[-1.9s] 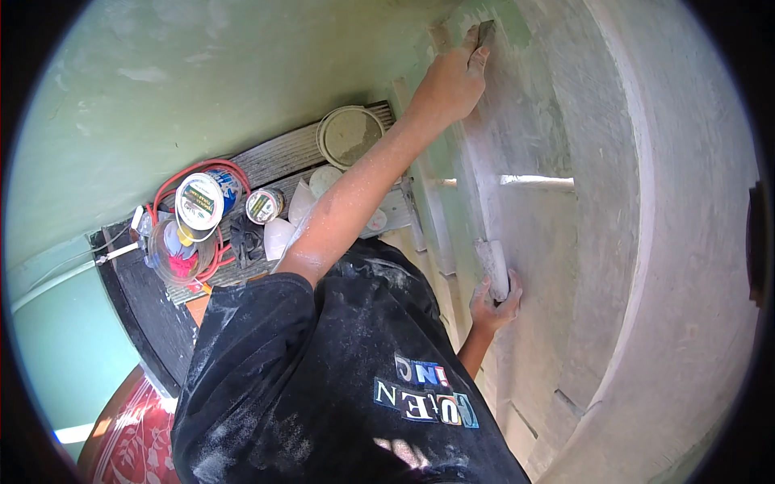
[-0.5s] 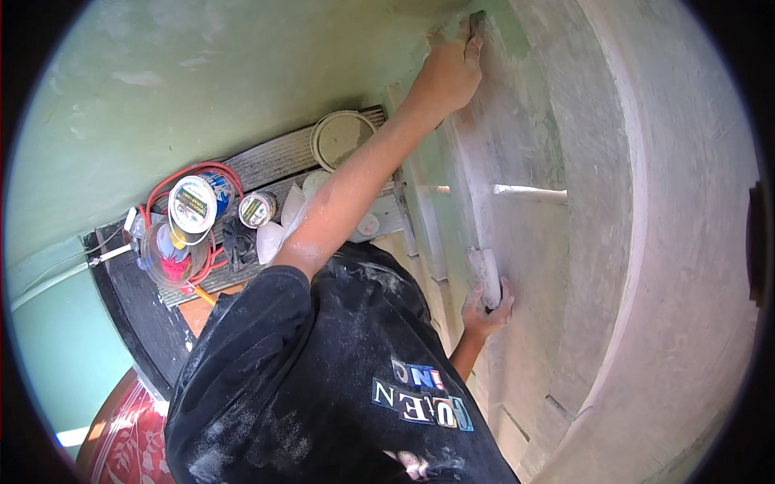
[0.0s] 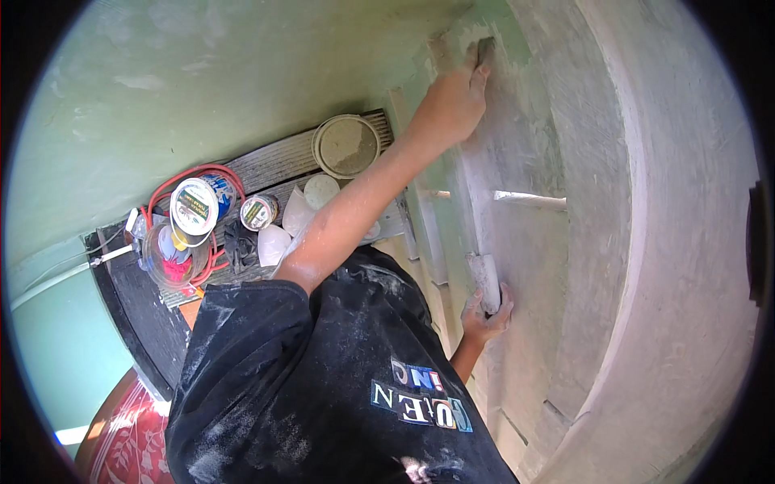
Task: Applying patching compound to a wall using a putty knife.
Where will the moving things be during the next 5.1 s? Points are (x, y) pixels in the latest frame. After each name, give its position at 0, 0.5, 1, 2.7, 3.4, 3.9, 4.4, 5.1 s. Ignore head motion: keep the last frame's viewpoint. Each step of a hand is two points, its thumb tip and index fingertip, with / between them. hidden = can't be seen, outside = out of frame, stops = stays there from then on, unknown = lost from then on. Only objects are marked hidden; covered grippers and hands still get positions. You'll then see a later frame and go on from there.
putty knife with black and yellow handle: (477, 70) (466, 67) (481, 59) (484, 87) (472, 114) (407, 210) (382, 162) (505, 166)
rolled whitish sandpaper: (487, 282) (486, 282) (488, 282) (486, 283) (487, 282) (461, 199) (410, 164) (422, 114)
left hand: (481, 69)/(464, 46) (474, 63)/(461, 41) (487, 67)/(467, 38) (489, 88)/(476, 58) (481, 119)/(474, 85) (421, 170)/(435, 171) (369, 130)/(404, 132) (430, 84)/(434, 73)
right hand: (478, 289)/(502, 285) (478, 289)/(502, 286) (479, 289)/(502, 285) (478, 290)/(501, 287) (479, 289)/(500, 285) (451, 214)/(467, 209) (399, 174)/(417, 159) (477, 184)/(492, 169)

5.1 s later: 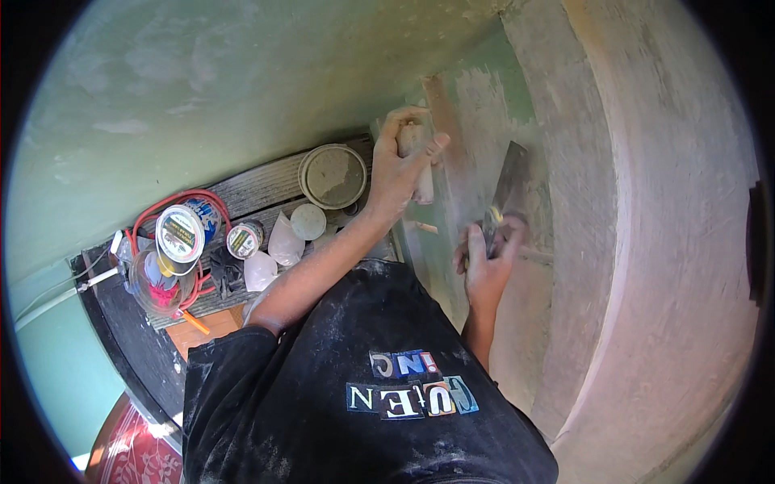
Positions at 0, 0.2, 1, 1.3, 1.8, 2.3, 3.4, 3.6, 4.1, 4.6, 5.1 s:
putty knife with black and yellow handle: (495, 212) (485, 185) (480, 162) (480, 155) (482, 168) (483, 155) (489, 154) (483, 164) (483, 144) (487, 165) (482, 152)
rolled whitish sandpaper: (418, 163) (431, 174) (453, 171) (453, 160) (457, 171) (457, 160) (470, 161) (464, 168) (466, 143) (470, 171) (466, 155)
left hand: (429, 133)/(432, 118) (449, 173)/(459, 123) (468, 181)/(494, 119) (472, 175)/(495, 110) (473, 177)/(498, 116) (474, 173)/(498, 110) (481, 164)/(502, 99) (476, 169)/(498, 106) (476, 157)/(497, 94) (481, 172)/(501, 110) (478, 160)/(493, 100)
right hand: (467, 231)/(483, 214) (470, 201)/(479, 183) (471, 182)/(474, 165) (472, 175)/(475, 159) (476, 178)/(482, 163) (476, 177)/(478, 162) (475, 172)/(487, 153) (473, 178)/(485, 159) (472, 167)/(486, 148) (477, 179)/(490, 160) (472, 168)/(484, 148)

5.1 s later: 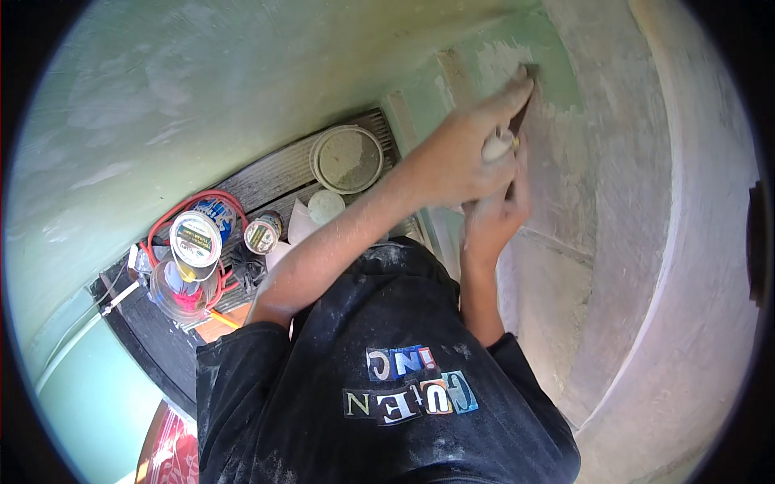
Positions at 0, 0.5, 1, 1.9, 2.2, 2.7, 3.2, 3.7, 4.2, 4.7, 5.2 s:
putty knife with black and yellow handle: (512, 140) (523, 184) (527, 168) (527, 191) (525, 188) (527, 170) (519, 181) (524, 176) (518, 158) (525, 184) (522, 158)
rolled whitish sandpaper: (496, 145) (501, 195) (516, 179) (510, 189) (509, 185) (511, 166) (501, 176) (507, 174) (499, 152) (508, 178) (506, 154)
left hand: (509, 152)/(523, 82) (511, 195)/(541, 125) (507, 194)/(539, 119) (504, 197)/(538, 129) (506, 196)/(537, 128) (505, 179)/(537, 110) (496, 190)/(535, 125) (502, 182)/(534, 114) (498, 172)/(531, 102) (506, 187)/(537, 119) (507, 168)/(529, 100)
right hand: (502, 158)/(513, 132) (526, 192)/(516, 172) (539, 190)/(507, 189) (537, 201)/(514, 186) (536, 199)/(511, 185) (537, 185)/(509, 171) (522, 198)/(506, 174) (533, 186)/(508, 165) (526, 176)/(502, 161) (527, 193)/(510, 171) (531, 175)/(506, 169)

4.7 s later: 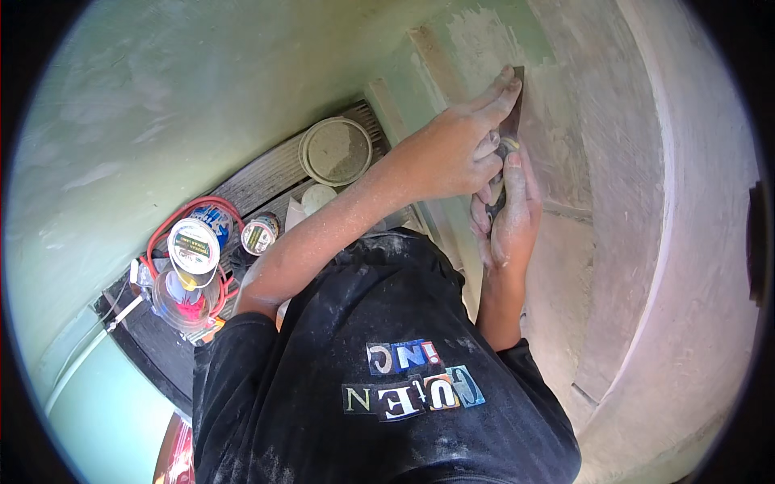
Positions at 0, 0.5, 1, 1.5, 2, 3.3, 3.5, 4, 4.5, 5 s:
putty knife with black and yellow handle: (509, 145) (502, 119) (503, 138) (496, 109) (505, 135) (497, 117) (487, 89) (497, 103) (492, 102) (490, 90)
rolled whitish sandpaper: (490, 140) (485, 117) (484, 135) (477, 102) (486, 129) (477, 111) (466, 80) (474, 94) (472, 92) (472, 81)
left hand: (489, 150)/(511, 78) (488, 131)/(500, 60) (479, 138)/(503, 72) (480, 124)/(499, 53) (490, 131)/(507, 62) (479, 118)/(493, 48) (475, 100)/(485, 32) (479, 103)/(489, 38) (476, 98)/(482, 39) (480, 91)/(480, 34)
right hand: (513, 153)/(493, 135) (514, 135)/(488, 133) (513, 146)/(486, 136) (508, 129)/(484, 125) (515, 143)/(488, 138) (511, 124)/(483, 122) (505, 107)/(478, 107) (510, 116)/(485, 117) (506, 114)/(482, 114) (502, 100)/(479, 96)

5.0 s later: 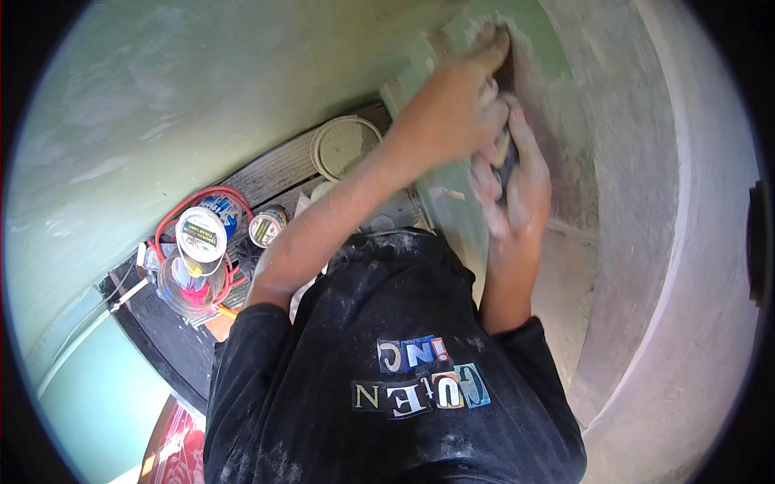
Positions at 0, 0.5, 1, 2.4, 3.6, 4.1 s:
putty knife with black and yellow handle: (505, 102) (500, 112) (497, 94) (507, 118) (538, 148) (536, 173)
left hand: (495, 102)/(499, 43) (491, 110)/(497, 47) (489, 109)/(492, 49) (501, 119)/(509, 56) (511, 151)/(539, 78) (512, 163)/(545, 98)
right hand: (517, 113)/(493, 108) (513, 122)/(483, 115) (509, 113)/(482, 109) (519, 133)/(492, 123) (554, 171)/(528, 156) (551, 191)/(526, 178)

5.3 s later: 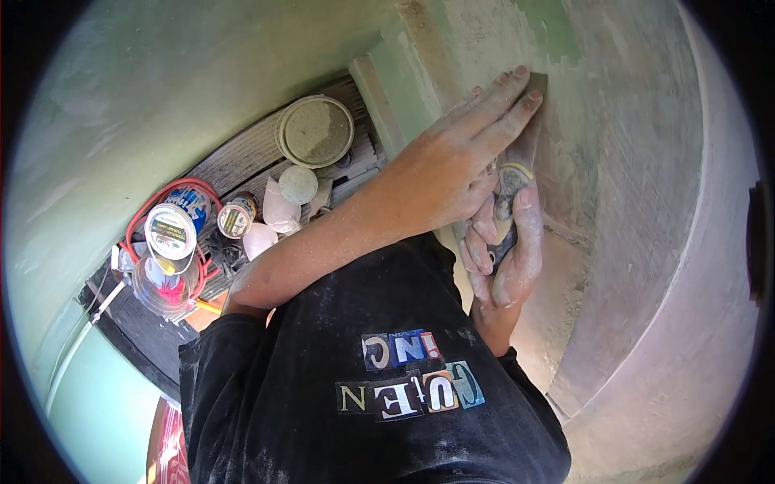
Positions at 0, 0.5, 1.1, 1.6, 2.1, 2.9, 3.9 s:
putty knife with black and yellow handle: (515, 173) (524, 177) (521, 177) (518, 162) (518, 158) (524, 165) (532, 119)
left hand: (483, 160)/(546, 96) (489, 162)/(551, 95) (487, 160)/(546, 96) (495, 139)/(546, 79) (488, 135)/(549, 82) (499, 131)/(551, 78) (498, 101)/(543, 36)
right hand: (528, 194)/(499, 175) (540, 199)/(508, 191) (538, 196)/(506, 172) (528, 181)/(499, 160) (531, 181)/(500, 166) (538, 178)/(512, 166) (548, 140)/(516, 125)

